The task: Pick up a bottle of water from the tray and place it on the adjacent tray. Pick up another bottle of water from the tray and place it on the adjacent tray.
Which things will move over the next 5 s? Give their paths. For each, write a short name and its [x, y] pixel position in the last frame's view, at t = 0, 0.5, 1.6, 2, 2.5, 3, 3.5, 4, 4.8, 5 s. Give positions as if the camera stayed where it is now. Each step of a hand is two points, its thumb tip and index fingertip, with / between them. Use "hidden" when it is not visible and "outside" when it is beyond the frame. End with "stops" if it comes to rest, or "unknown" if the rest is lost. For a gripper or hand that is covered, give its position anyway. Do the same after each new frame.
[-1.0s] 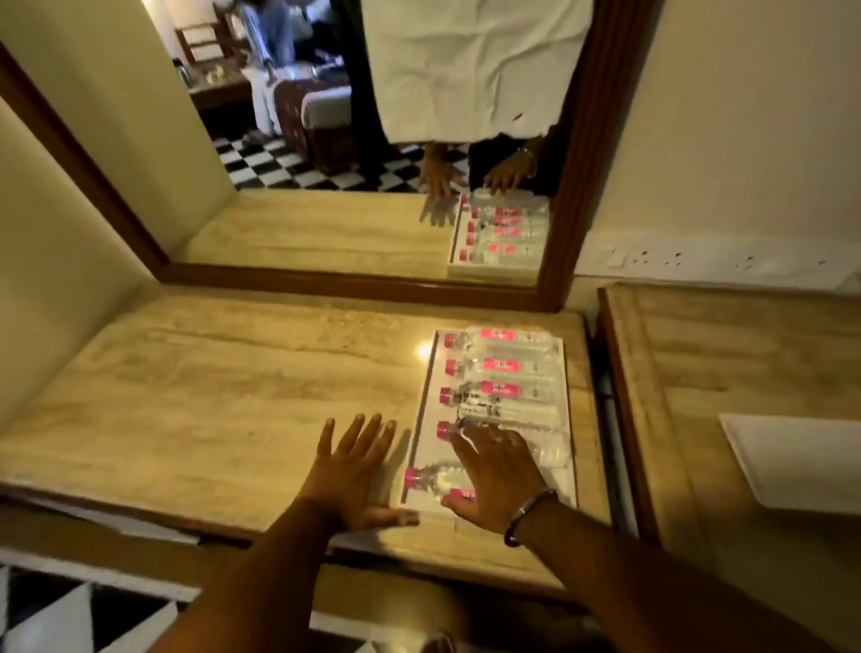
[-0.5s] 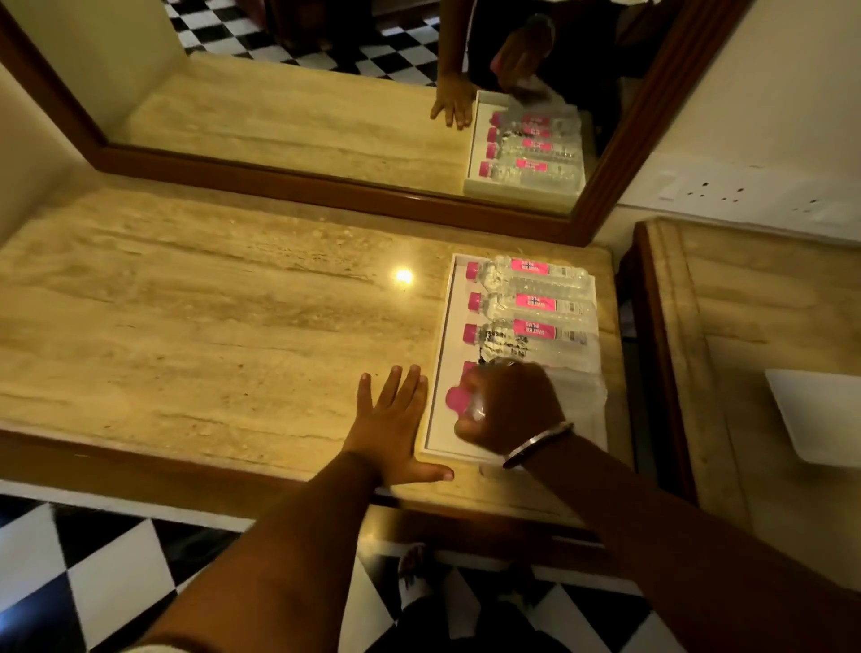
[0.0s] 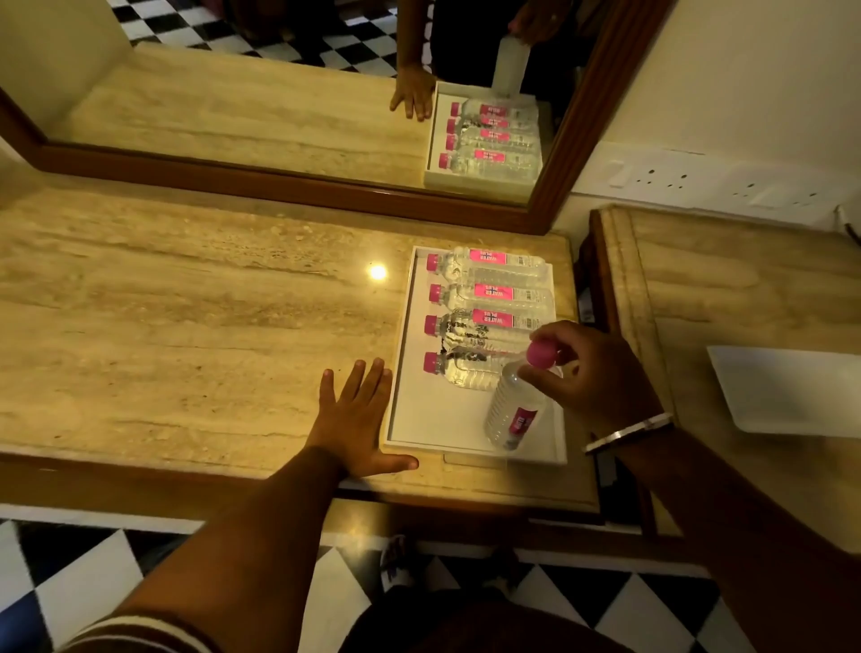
clear water bottle with pink cap: [519, 400] [609, 375] [826, 369] [815, 372] stops
clear water bottle with pink cap: [484, 369] [484, 369] [484, 369] [484, 369] [484, 369] [484, 369] [495, 379] [528, 378] [722, 457] outside
left hand: [417, 460]/[384, 368] [432, 456]/[390, 356] [774, 468]/[694, 367] [770, 470]/[693, 367] [512, 457]/[458, 366] [400, 459]/[366, 367] [412, 457]/[388, 369] [412, 458]/[388, 369] [489, 435]/[443, 321] [648, 450]/[593, 329]
right hand: [514, 373]/[530, 341] [653, 348]/[678, 300] outside outside [644, 448]/[638, 368] [451, 394]/[449, 342] [422, 381]/[428, 377] [514, 341]/[554, 326] [797, 451]/[815, 366] outside

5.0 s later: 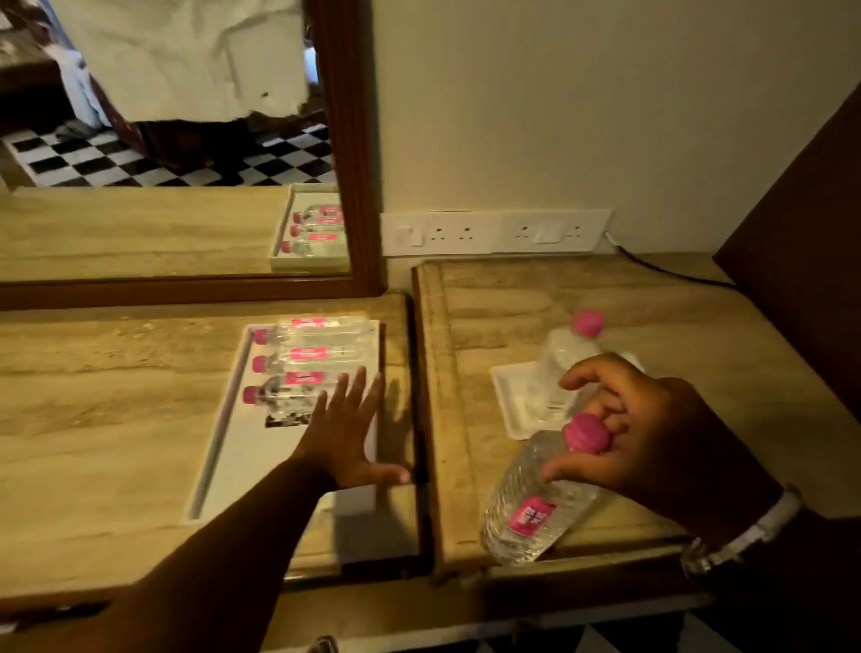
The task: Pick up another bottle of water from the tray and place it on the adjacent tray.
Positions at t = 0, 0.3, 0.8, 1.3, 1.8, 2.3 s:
clear water bottle with pink cap: [562, 366] [562, 366] [562, 366] [562, 366] [545, 370] [549, 368]
clear water bottle with pink cap: [541, 494] [731, 421] [646, 358] [621, 369] [613, 364] [609, 370]
left hand: [408, 475]/[372, 371] [535, 474]/[467, 379] [554, 477]/[482, 390] [579, 420]/[504, 360] [583, 406]/[541, 374] [583, 406]/[545, 369]
right hand: [542, 491]/[561, 394] [730, 408]/[744, 324] [646, 335]/[678, 282] [634, 408]/[634, 349] [615, 403]/[621, 368] [614, 408]/[617, 368]

